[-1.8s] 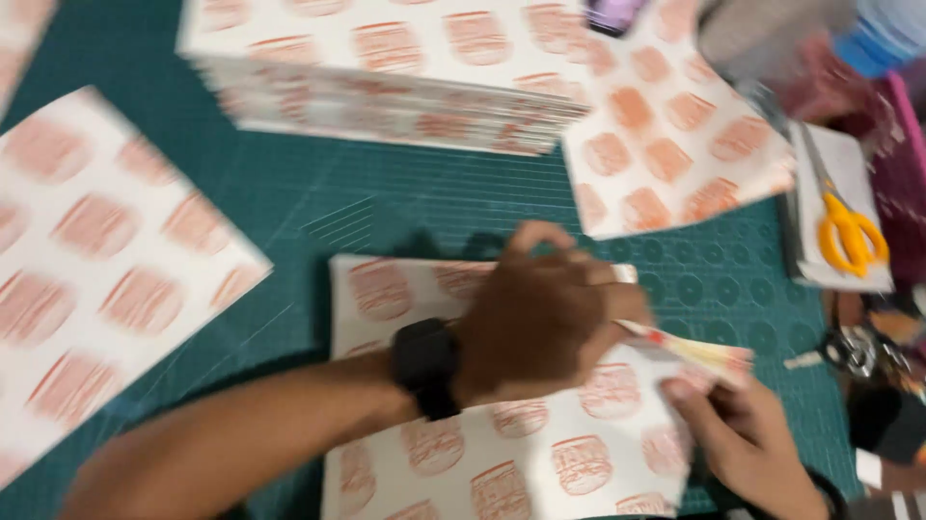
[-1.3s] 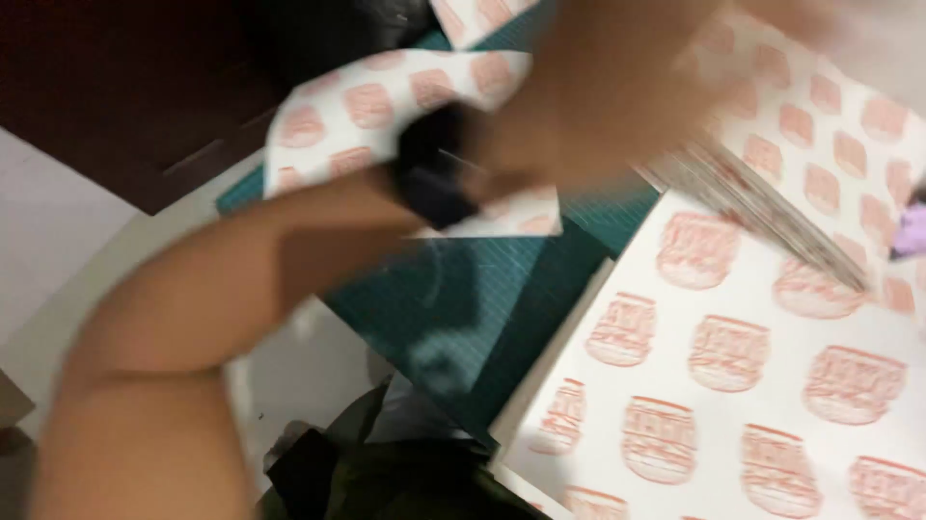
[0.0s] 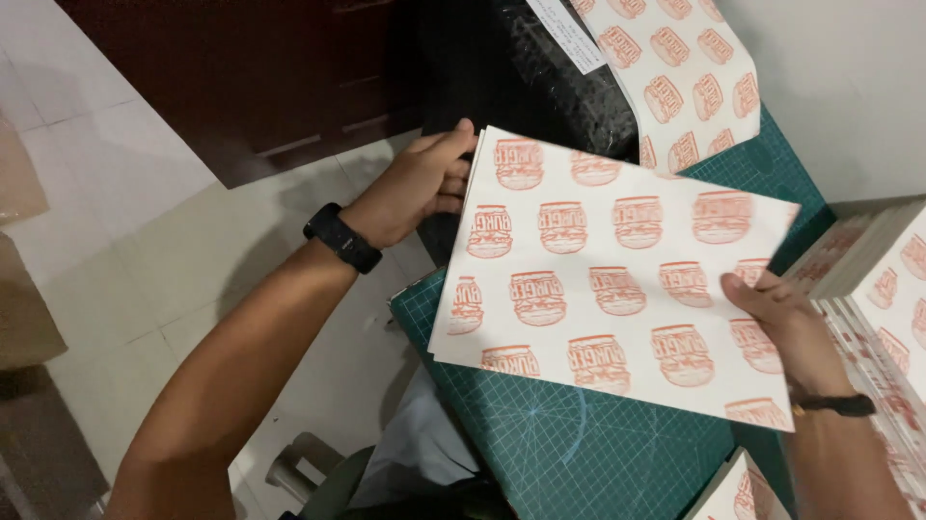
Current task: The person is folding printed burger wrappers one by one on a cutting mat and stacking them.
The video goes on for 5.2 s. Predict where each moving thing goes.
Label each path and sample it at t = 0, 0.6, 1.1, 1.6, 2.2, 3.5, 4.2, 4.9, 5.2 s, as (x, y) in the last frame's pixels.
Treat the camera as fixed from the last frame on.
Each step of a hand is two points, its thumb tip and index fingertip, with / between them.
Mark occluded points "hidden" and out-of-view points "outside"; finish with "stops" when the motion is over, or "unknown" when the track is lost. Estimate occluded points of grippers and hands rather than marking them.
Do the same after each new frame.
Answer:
bunch of printed burger wrappers: (608, 274) (594, 273) (794, 291) (807, 324) (772, 292) (791, 335) (702, 311) (732, 320) (755, 321)
left hand: (474, 125)/(505, 156) (530, 171)/(530, 152) (649, 229)/(613, 188) (679, 262)/(653, 186) (612, 249)/(601, 216) (632, 294)/(622, 239) (612, 283)/(599, 210) (608, 283)/(566, 195) (613, 279)/(601, 236)
right hand: (725, 282)/(707, 273) (726, 269)/(725, 252) outside (889, 409)/outside (880, 394)/(865, 347) (844, 430)/(835, 426) (796, 409)/(829, 378) (802, 407)/(830, 386) (826, 405)/(827, 427)

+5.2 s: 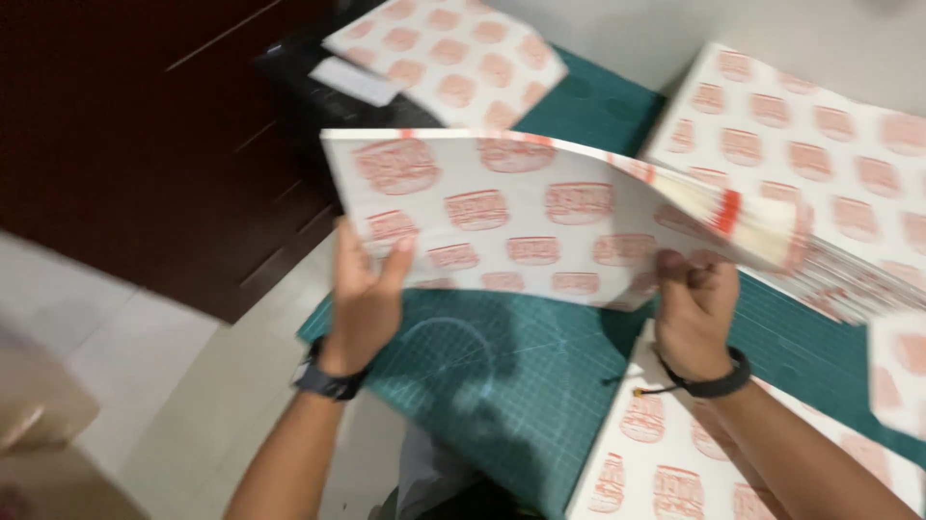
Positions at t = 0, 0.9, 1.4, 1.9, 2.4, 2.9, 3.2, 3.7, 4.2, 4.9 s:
bunch of printed burger wrappers: (550, 217) (879, 136) (833, 151) (815, 157) (836, 150) (829, 161) (830, 160) (826, 158) (817, 162) (817, 162)
left hand: (406, 239)/(387, 215) (762, 88)/(752, 22) (724, 115)/(725, 56) (702, 146)/(702, 121) (692, 183)/(690, 145) (690, 196)/(688, 140) (693, 185)/(695, 144) (696, 182)/(695, 162) stops
right hand: (675, 253)/(683, 269) outside outside outside outside outside outside outside outside (907, 280)/outside

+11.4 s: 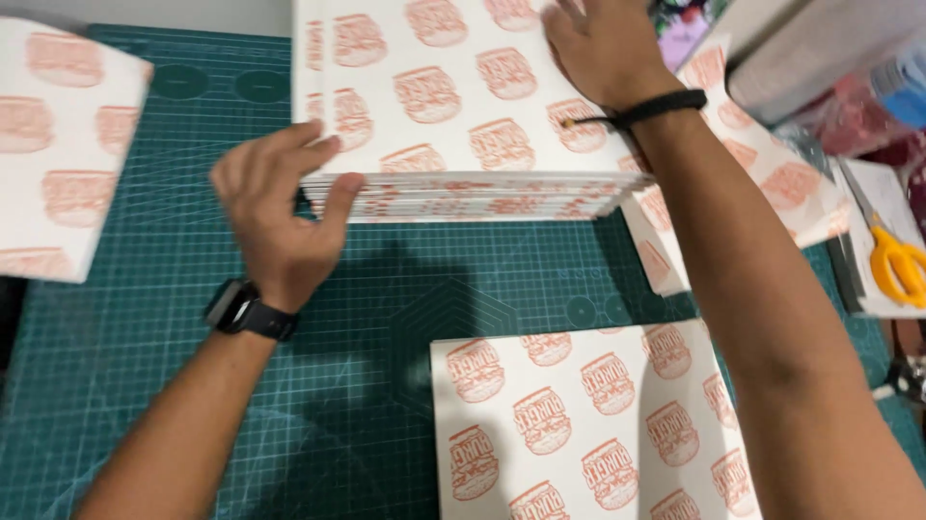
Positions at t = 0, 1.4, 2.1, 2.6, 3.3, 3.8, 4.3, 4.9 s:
left hand: (362, 172)/(339, 150) (294, 207)/(250, 142) (652, 388)/(662, 344) (419, 450)/(387, 413) outside/(456, 489) (656, 438)/(650, 440) (687, 339)/(680, 308) (672, 331)/(682, 348)
right hand: (552, 8)/outside (807, 261)/(801, 243) (743, 339)/(755, 312) (738, 346)/(746, 319) (724, 353)/(736, 333) (733, 339)/(755, 321) (722, 339)/(741, 317) (722, 343)/(760, 311)

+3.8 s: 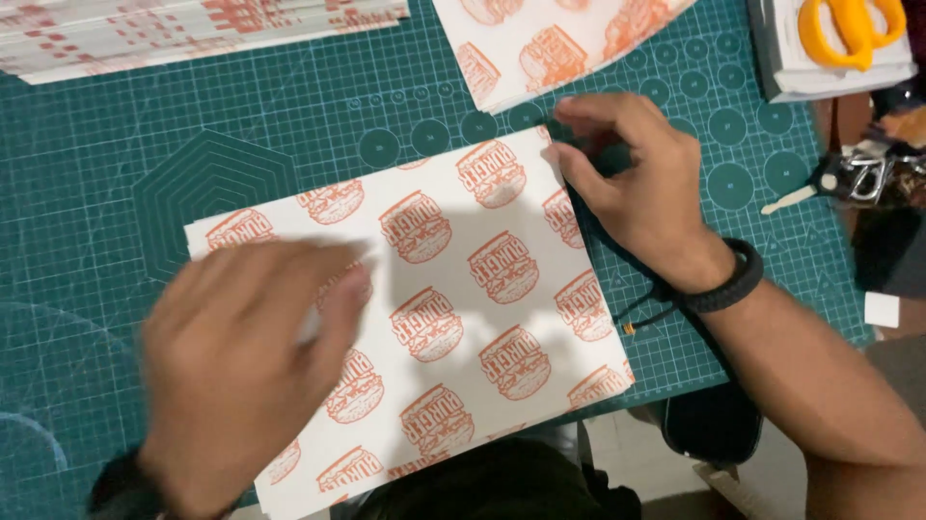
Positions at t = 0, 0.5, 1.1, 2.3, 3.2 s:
printed burger wrapper sheet: (412, 311) (412, 311) (403, 300) (400, 296) (390, 289)
left hand: (353, 263)/(354, 268) (482, 153)/(469, 113) (454, 145)/(462, 163) (467, 161)/(478, 168) (465, 164)/(484, 146)
right hand: (550, 146)/(565, 112) (548, 152)/(554, 113) (554, 159)/(583, 101) (554, 151)/(583, 121) (623, 102)/(662, 62)

